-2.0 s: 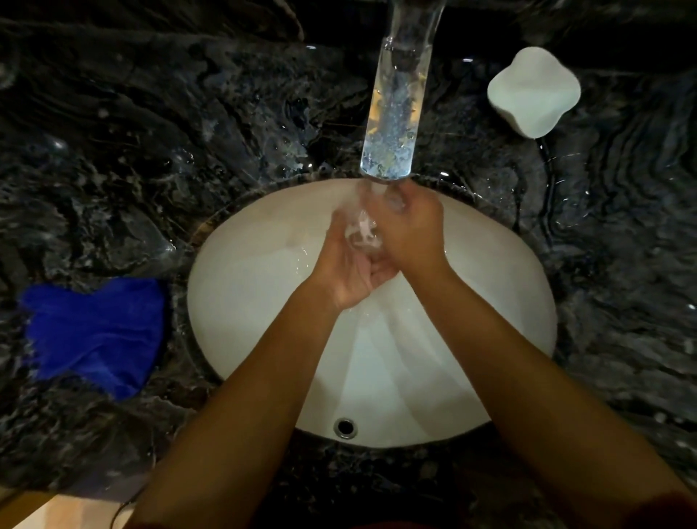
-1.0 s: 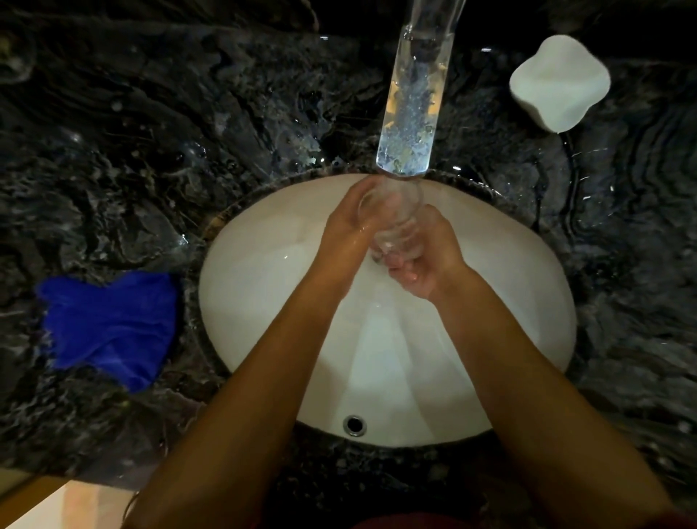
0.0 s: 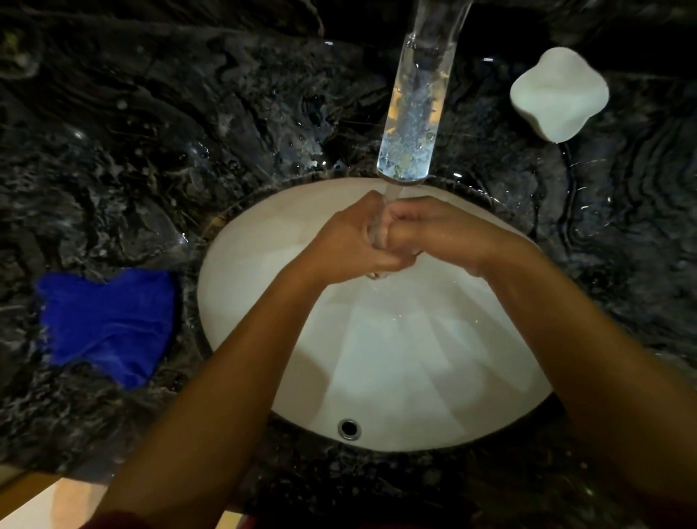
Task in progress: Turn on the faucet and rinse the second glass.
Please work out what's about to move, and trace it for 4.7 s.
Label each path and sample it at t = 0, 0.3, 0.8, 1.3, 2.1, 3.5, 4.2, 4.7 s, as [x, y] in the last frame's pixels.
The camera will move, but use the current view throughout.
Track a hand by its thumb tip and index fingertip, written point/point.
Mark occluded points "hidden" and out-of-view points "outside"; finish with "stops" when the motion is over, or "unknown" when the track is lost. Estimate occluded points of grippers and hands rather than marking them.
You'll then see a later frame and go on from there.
clear drinking glass: [380, 235] [371, 250] [378, 233] [390, 234] [384, 245] [384, 229] [387, 235] [390, 240]
left hand: [411, 256]/[391, 223] [398, 238]/[403, 244] [395, 219]/[400, 235] [393, 188]/[407, 216] [371, 192]/[405, 227] [377, 194]/[375, 196] [411, 206]/[400, 193] [389, 213]/[402, 248]
right hand: [381, 245]/[384, 247] [360, 232]/[351, 237] [382, 236]/[373, 236] [416, 184]/[401, 213] [386, 199]/[381, 211] [392, 202]/[393, 200] [419, 209]/[406, 212] [411, 217]/[409, 210]

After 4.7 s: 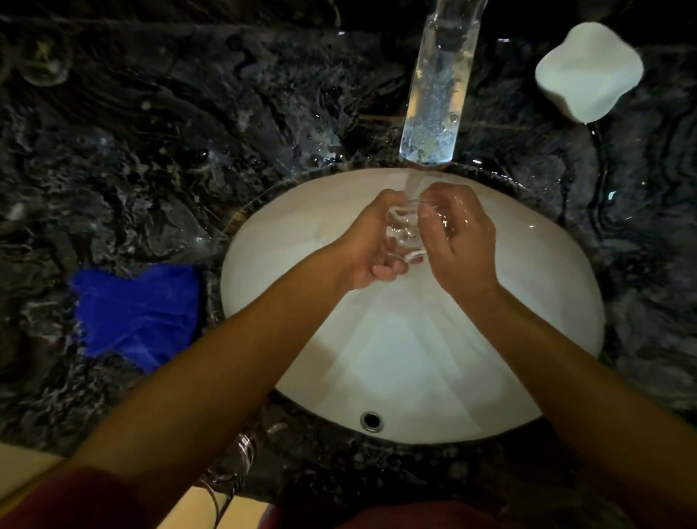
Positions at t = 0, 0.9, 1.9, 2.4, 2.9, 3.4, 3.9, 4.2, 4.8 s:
clear drinking glass: [408, 228] [407, 231] [383, 230] [388, 222] [379, 220] [393, 208] [405, 234] [393, 220] [371, 263]
left hand: [408, 201]/[421, 236] [414, 213]/[408, 201] [376, 200]/[399, 212] [386, 194]/[411, 220] [368, 189]/[401, 206] [407, 211]/[390, 177] [423, 202]/[427, 235] [395, 176]/[419, 223] [390, 230]/[404, 237]
right hand: [431, 204]/[428, 198] [410, 210]/[395, 224] [398, 188]/[381, 194] [404, 179]/[401, 190] [377, 208]/[380, 188] [404, 213]/[383, 222] [424, 174]/[408, 177] [420, 186]/[410, 183] [441, 169]/[480, 39]

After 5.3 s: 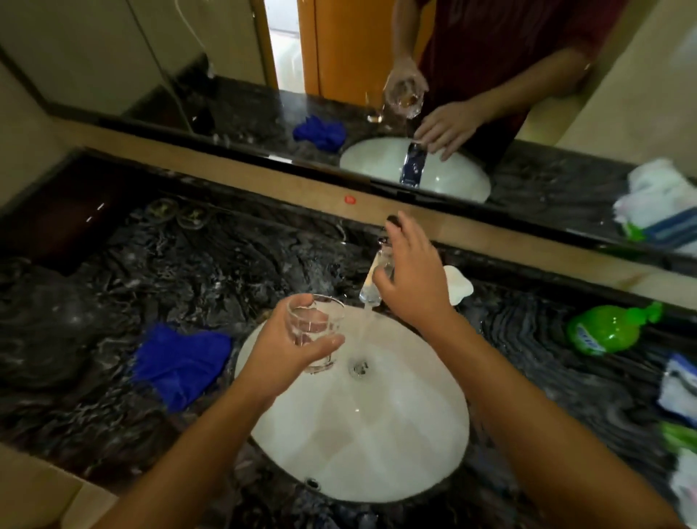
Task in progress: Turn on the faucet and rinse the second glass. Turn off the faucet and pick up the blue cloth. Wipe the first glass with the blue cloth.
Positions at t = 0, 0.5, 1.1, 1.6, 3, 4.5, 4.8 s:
clear drinking glass: [316, 332] [283, 364] [258, 404] [153, 445] [122, 432] outside outside
blue cloth: [182, 363] [182, 363] [182, 363] [182, 363] [270, 397] [514, 478] outside
chrome faucet lever: [392, 229] [391, 236] [389, 245] stops
left hand: [342, 340]/[317, 302] [314, 387]/[289, 324] [285, 439]/[256, 355] [202, 469]/[150, 395] [121, 432]/[142, 361] [474, 439]/[502, 506] [462, 428]/outside
right hand: [379, 266]/[391, 224] [371, 283]/[384, 234] [363, 310]/[383, 260] [330, 293]/[337, 254] [286, 357]/[269, 363] [523, 453]/[509, 406] outside/[582, 494]

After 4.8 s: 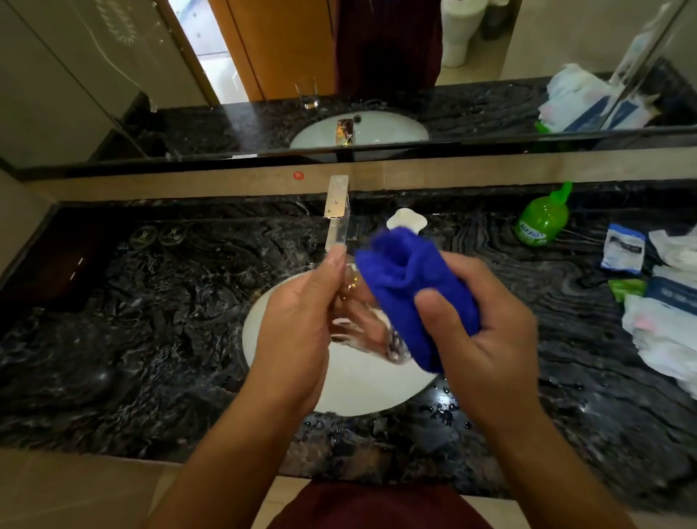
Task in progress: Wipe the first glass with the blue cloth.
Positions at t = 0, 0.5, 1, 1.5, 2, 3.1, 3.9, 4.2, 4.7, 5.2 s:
clear drinking glass: [368, 322] [373, 363] [342, 360] [336, 353] [329, 310] hidden [333, 369] [350, 390] [366, 338] [378, 375]
blue cloth: [414, 290] [388, 313] [361, 343] [372, 310] [349, 332] [361, 317] [398, 313] [380, 352] [448, 315] [417, 351]
left hand: [337, 246]/[380, 297] [332, 256]/[369, 340] [314, 264]/[329, 342] [299, 264]/[309, 350] [304, 261]/[329, 328] unknown
right hand: [424, 285]/[414, 259] [383, 267]/[391, 280] [375, 325]/[371, 304] [369, 274]/[361, 274] [343, 322]/[354, 291] [377, 271]/[366, 281] [397, 265]/[407, 274] [366, 322]/[388, 299] [453, 267]/[452, 229] [394, 294]/[367, 290]

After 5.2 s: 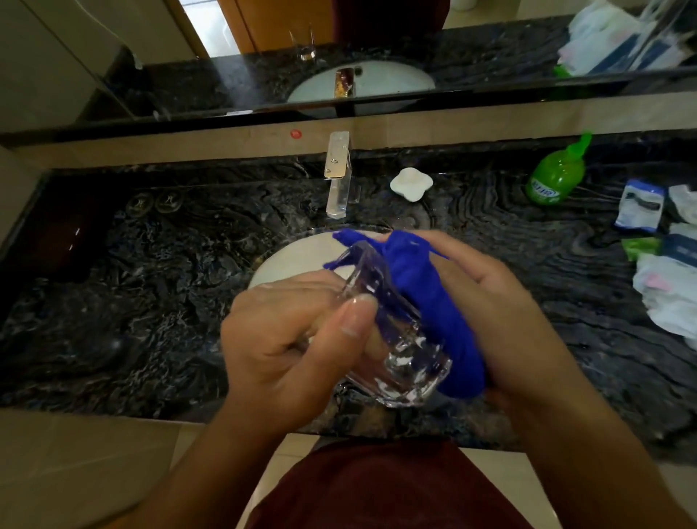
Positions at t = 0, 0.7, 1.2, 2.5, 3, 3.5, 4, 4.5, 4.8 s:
clear drinking glass: [383, 333] [389, 321] [401, 335] [397, 308] [404, 315] [404, 321] [389, 264] [405, 279] [360, 234]
blue cloth: [427, 305] [429, 272] [416, 283] [423, 307] [441, 289] [446, 286] [424, 313] [454, 271] [419, 313]
left hand: [351, 279]/[377, 342] [406, 326]/[394, 324] [415, 361]/[412, 341] [371, 275]/[384, 283] [410, 324]/[399, 325] [423, 358]/[422, 334] [382, 253]/[387, 254] [389, 256]/[430, 266] [365, 241]/[390, 239]
right hand: [400, 250]/[371, 246] [414, 238]/[408, 224] [391, 244]/[369, 254] [403, 246]/[368, 263] [425, 247]/[399, 257] [437, 249]/[417, 263] [415, 255]/[381, 256] [462, 217]/[395, 218] [434, 255]/[381, 249]

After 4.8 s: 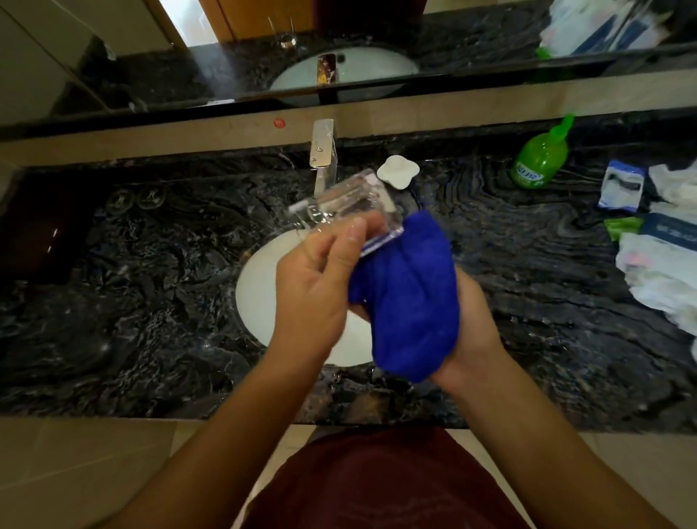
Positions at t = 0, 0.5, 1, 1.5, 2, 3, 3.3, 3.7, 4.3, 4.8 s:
clear drinking glass: [346, 218] [351, 258] [371, 276] [365, 241] [392, 257] [375, 284] [368, 283] [367, 279] [386, 241] [333, 247]
blue cloth: [408, 297] [397, 228] [414, 248] [439, 225] [448, 222] [453, 238] [438, 327] [423, 316] [443, 289] [445, 276]
left hand: [351, 224]/[377, 223] [347, 233]/[378, 232] [372, 238]/[400, 272] [350, 191]/[396, 212] [383, 205]/[421, 238] [367, 240]/[377, 291] [334, 216]/[358, 280] [327, 202]/[344, 207] [314, 208]/[362, 240] [303, 221]/[346, 228]
right hand: [421, 238]/[368, 234] [396, 212]/[392, 175] [407, 206]/[385, 202] [446, 190]/[427, 167] [451, 166]/[418, 168] [451, 185]/[441, 189] [401, 282]/[371, 269] [389, 320]/[378, 214] [410, 255]/[431, 241] [454, 257]/[428, 210]

